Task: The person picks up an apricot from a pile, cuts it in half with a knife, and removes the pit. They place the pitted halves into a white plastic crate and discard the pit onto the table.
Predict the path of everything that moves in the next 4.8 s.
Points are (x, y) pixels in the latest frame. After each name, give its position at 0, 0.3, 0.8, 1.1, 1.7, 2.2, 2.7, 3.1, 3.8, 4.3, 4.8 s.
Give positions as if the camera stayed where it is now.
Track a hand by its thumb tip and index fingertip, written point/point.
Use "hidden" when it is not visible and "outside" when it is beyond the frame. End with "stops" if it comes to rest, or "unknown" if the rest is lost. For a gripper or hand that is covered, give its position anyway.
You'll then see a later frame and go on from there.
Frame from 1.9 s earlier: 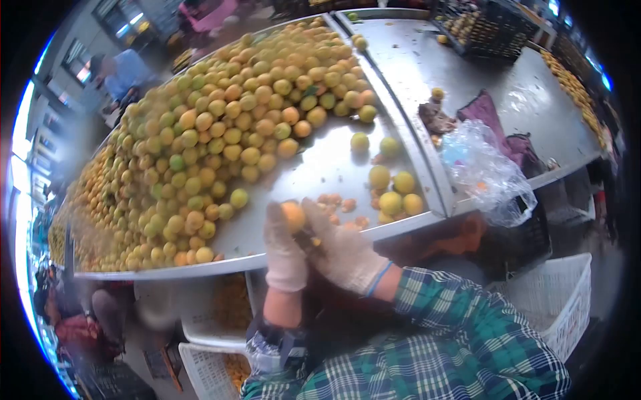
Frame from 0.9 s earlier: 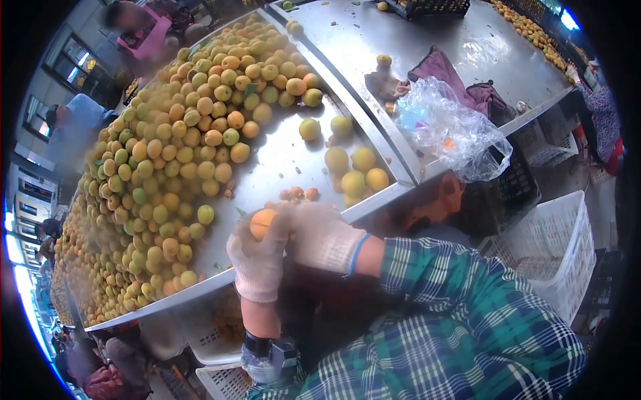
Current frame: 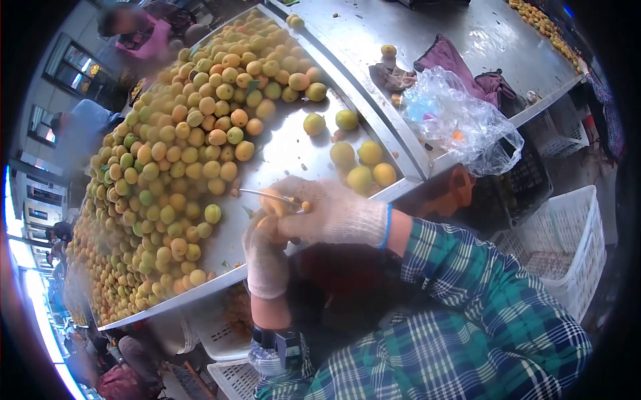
curved knife with red handle: (288, 200) (298, 175) (301, 177) (306, 180) (302, 189) (306, 171) (319, 156) (324, 139) (350, 114) (336, 125) (344, 114)
orange apricot: (274, 203) (280, 207) (279, 208) (285, 209) (275, 211) (267, 222) (268, 223) (270, 225) (301, 229) (313, 232) (311, 229)
left hand: (268, 218)/(287, 211) (274, 217)/(286, 210) (291, 207)/(286, 206) (293, 212)/(287, 206) (274, 205)/(286, 194) (243, 210)/(270, 204) (245, 210)/(273, 204) (244, 207)/(270, 198) (264, 209)/(302, 206) (283, 208)/(312, 214) (285, 208)/(313, 214)
right hand: (281, 224)/(277, 197) (291, 191)/(293, 198) (289, 188)/(294, 205) (295, 182)/(302, 211) (283, 201)/(288, 206) (286, 191)/(286, 182) (301, 164)/(296, 161) (308, 143)/(297, 149) (332, 105)/(303, 118) (303, 144)/(290, 140) (330, 113)/(303, 129)

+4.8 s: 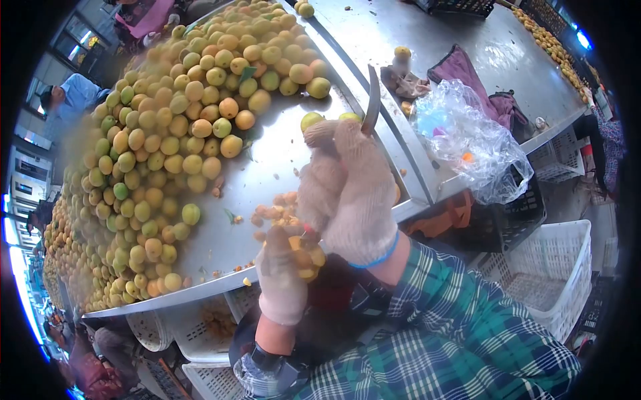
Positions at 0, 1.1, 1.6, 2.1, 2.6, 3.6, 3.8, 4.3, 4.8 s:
curved knife with red handle: (367, 128) (318, 218) (329, 212) (340, 219) (360, 174) (319, 109) (296, 123) (260, 224) (244, 232)
orange apricot: (304, 256) (185, 254) (166, 379) (183, 384) hidden hidden hidden hidden hidden
yellow-orange apricot: hidden hidden hidden hidden hidden (212, 141) (219, 151) (245, 239) (233, 236)
left hand: (275, 231)/(306, 235) (155, 245)/(174, 236) (152, 376)/(148, 367) (172, 387)/(174, 378) (155, 345)/(161, 334) (220, 144)/(206, 134) (224, 139)/(227, 136) (214, 210)/(250, 211) (200, 219)/(241, 216)
right hand: (349, 124)/(310, 139) (318, 134)/(307, 150) (320, 140)/(314, 153) (322, 160)/(331, 167) (362, 129)/(353, 139) (313, 120)/(300, 121) (292, 139)/(283, 131) (277, 248)/(263, 188) (265, 250)/(243, 204)

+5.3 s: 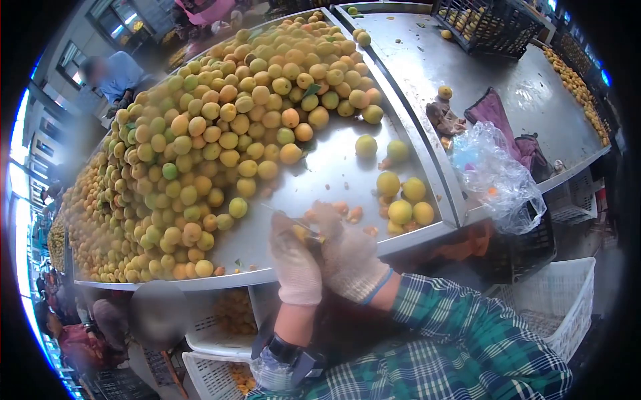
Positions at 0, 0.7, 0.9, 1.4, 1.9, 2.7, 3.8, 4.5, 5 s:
yellow-orange apricot: (299, 233) (290, 225) (289, 225) (284, 215) (292, 213) (298, 218) (315, 231) (319, 238) (314, 229)
left hand: (281, 225)/(295, 221) (252, 209)/(296, 209) (251, 210)/(295, 212) (277, 215)/(290, 199) (289, 211)/(303, 195) (288, 211)/(306, 209) (327, 221)/(322, 223) (340, 232)/(325, 225) (320, 230)/(316, 220)
right hand: (311, 243)/(320, 205) (320, 248)/(330, 197) (324, 250)/(327, 205) (307, 236)/(314, 202) (309, 241)/(320, 197) (313, 244)/(320, 201) (324, 244)/(325, 225) (317, 254)/(314, 243) (312, 257)/(313, 235)

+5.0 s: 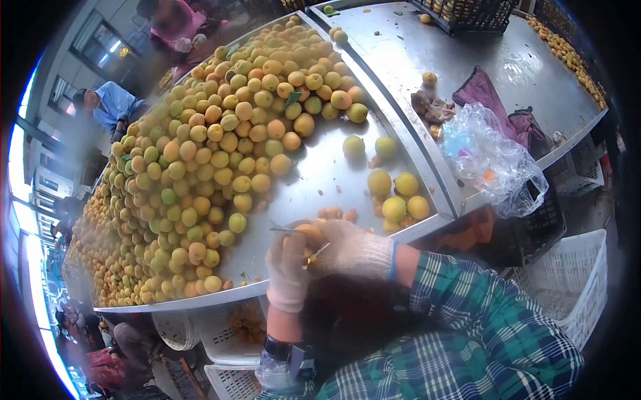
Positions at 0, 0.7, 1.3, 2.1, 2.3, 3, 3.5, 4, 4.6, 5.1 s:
curved knife with red handle: (306, 240) (315, 229) (302, 254) (424, 157) (424, 161) (409, 155) (395, 153) (349, 191) (334, 239) (379, 238)
yellow-orange apricot: (304, 238) (308, 234) (282, 233) (340, 248) (346, 250) (361, 266) (350, 273) (309, 248) (299, 249) (204, 352)
left hand: (307, 239)/(305, 229) (296, 227)/(317, 219) (277, 233)/(273, 212) (310, 236)/(344, 232) (322, 234)/(348, 231) (350, 233)/(346, 218) (332, 224)/(362, 254) (267, 221)/(318, 231) (273, 222)/(309, 220) (178, 339)/(195, 333)
right hand: (306, 265)/(307, 243) (303, 258)/(291, 225) (307, 264)/(292, 218) (392, 150)/(377, 137) (388, 160)/(376, 145) (370, 179)/(367, 167) (373, 155)/(360, 152) (328, 204)/(318, 181) (314, 255)/(314, 239) (351, 199)/(343, 193)

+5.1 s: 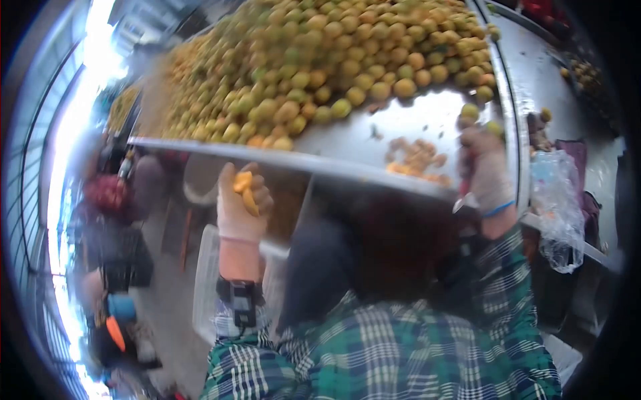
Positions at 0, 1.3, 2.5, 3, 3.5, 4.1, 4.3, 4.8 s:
curved knife with red handle: (466, 182) (478, 161) (555, 120) (486, 104) (481, 129) (442, 135) (429, 141) (411, 149)
yellow-orange apricot: (245, 191) (221, 270) hidden hidden hidden hidden hidden hidden
yellow-green apricot: (469, 113) (469, 113) (475, 117) (455, 105) (444, 132) (427, 137) (424, 138) (396, 150)
left hand: (230, 164)/(252, 168) (218, 275)/(212, 267) (475, 129)/(471, 111) (463, 117)/(454, 91) (442, 129)/(440, 121) (413, 112)/(430, 131) (417, 116)/(421, 130) (387, 125)/(397, 137)
right hand: (465, 136)/(460, 130) (492, 124)/(481, 123) (554, 122)/(547, 119) (487, 117)/(487, 98) (471, 142)/(486, 121) (441, 159)/(456, 127) (429, 164)/(447, 130) (400, 167)/(407, 139)

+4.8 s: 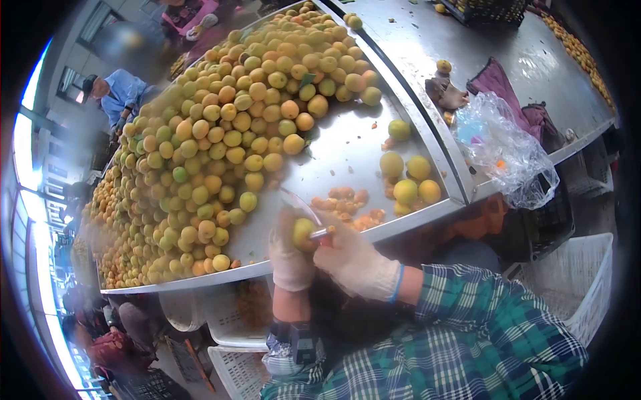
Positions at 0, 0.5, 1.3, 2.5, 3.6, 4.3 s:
curved knife with red handle: (317, 225) (312, 233) (310, 245) (349, 338) hidden hidden
yellow-green apricot: (304, 233) (286, 222) (270, 231) (351, 375) (366, 385) outside
left hand: (282, 215)/(301, 215) (251, 209)/(288, 201) (257, 230)/(293, 212) (311, 345)/(339, 303) (391, 376)/(371, 357) outside/(360, 380)
right hand: (315, 252)/(309, 214) (310, 252)/(321, 205) (303, 256)/(309, 212) (351, 362)/(365, 302) (371, 366)/(376, 347) outside/(359, 378)

